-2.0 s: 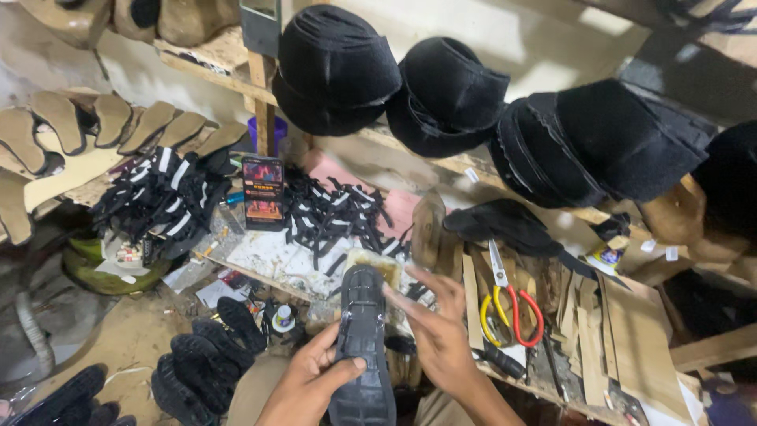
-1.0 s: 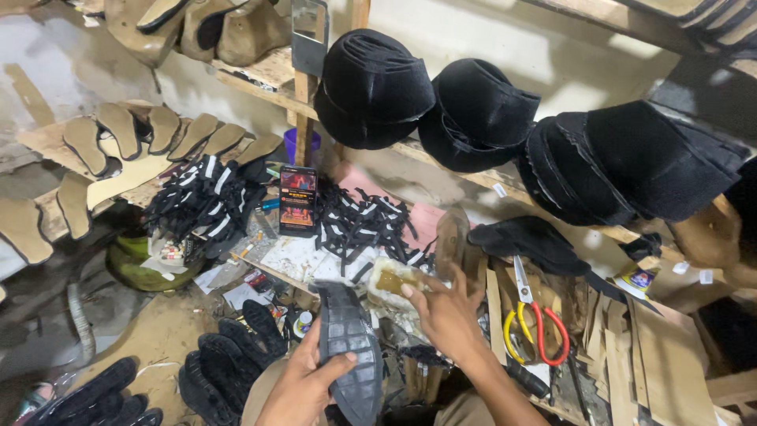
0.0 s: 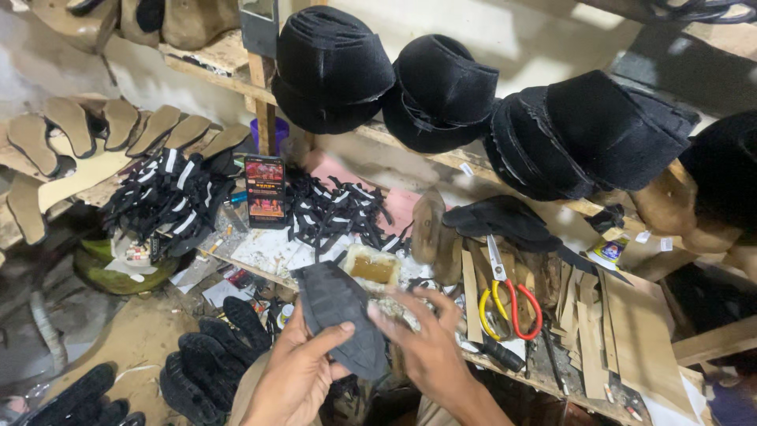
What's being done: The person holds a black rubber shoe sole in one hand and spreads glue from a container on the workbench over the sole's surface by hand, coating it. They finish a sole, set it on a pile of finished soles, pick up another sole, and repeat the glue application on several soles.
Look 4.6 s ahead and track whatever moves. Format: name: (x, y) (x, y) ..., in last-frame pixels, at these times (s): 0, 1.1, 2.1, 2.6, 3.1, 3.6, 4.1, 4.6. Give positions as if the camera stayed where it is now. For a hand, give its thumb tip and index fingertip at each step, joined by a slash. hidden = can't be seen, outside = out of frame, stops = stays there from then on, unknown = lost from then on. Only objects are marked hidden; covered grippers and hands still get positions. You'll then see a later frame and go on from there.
black rubber shoe sole: (343, 319) (313, 300) (379, 350) (358, 301) (338, 324) (364, 345) (338, 347) (359, 343)
left hand: (345, 327)/(336, 283) (315, 315)/(298, 260) (383, 316)/(388, 286) (361, 310)/(358, 277) (337, 314)/(328, 272) (362, 361)/(353, 292) (338, 359)/(323, 315) (358, 370)/(350, 299)
right hand: (408, 339)/(381, 322) (388, 317)/(381, 286) (434, 318)/(399, 301) (387, 327)/(411, 258) (400, 346)/(365, 342) (422, 293)/(370, 273) (370, 283)/(377, 273) (412, 327)/(357, 307)

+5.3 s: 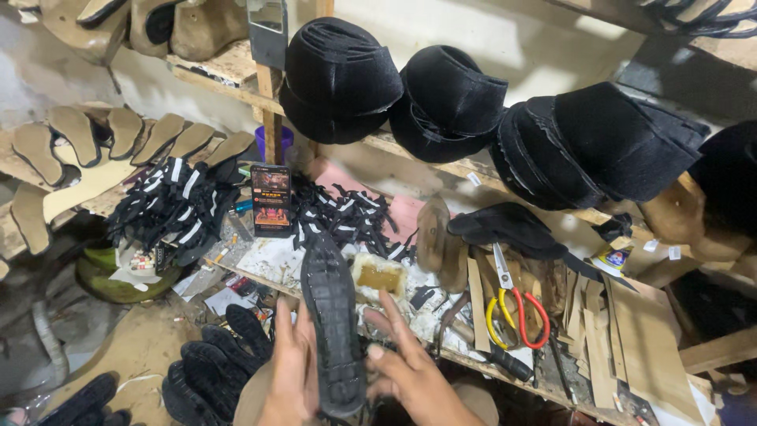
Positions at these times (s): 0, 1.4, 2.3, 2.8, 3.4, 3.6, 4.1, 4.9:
black rubber shoe sole: (332, 322) (349, 354) outside outside hidden hidden hidden hidden
black rubber shoe sole: (511, 228) (511, 228) (511, 228) (511, 228) (511, 228) (511, 228) (511, 228) (481, 233)
left hand: (285, 300)/(337, 287) (289, 315)/(351, 291) outside/(154, 416) outside outside outside (146, 393)/(142, 388) (452, 384)/(453, 364)
right hand: (374, 348)/(383, 297) (406, 352)/(334, 349) (392, 364)/(388, 314) (425, 367)/(424, 316) (387, 378)/(381, 323) (393, 388)/(387, 335) (482, 269)/(503, 227) (489, 252)/(497, 201)

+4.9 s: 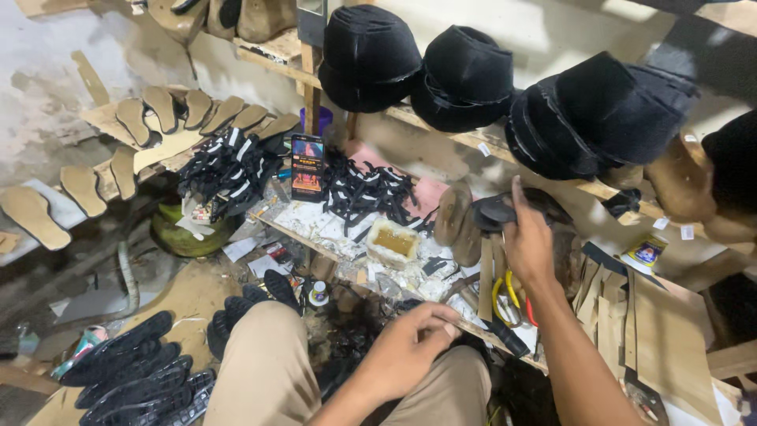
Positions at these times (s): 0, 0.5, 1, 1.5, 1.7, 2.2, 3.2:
black rubber shoe sole: (499, 213) (487, 277) (394, 270) (367, 260) (324, 285) (338, 292) (373, 268)
left hand: (446, 333)/(451, 320) (466, 310)/(485, 310) (381, 261)/(390, 245) (362, 272)/(375, 259) (336, 286)/(330, 265) (336, 288)/(341, 271) (366, 255)/(375, 246)
right hand: (503, 229)/(513, 179) (519, 301)/(593, 285) (442, 340)/(481, 295) (390, 330)/(421, 276) (405, 289)/(412, 252) (411, 273)/(413, 268) (412, 297)/(399, 273)

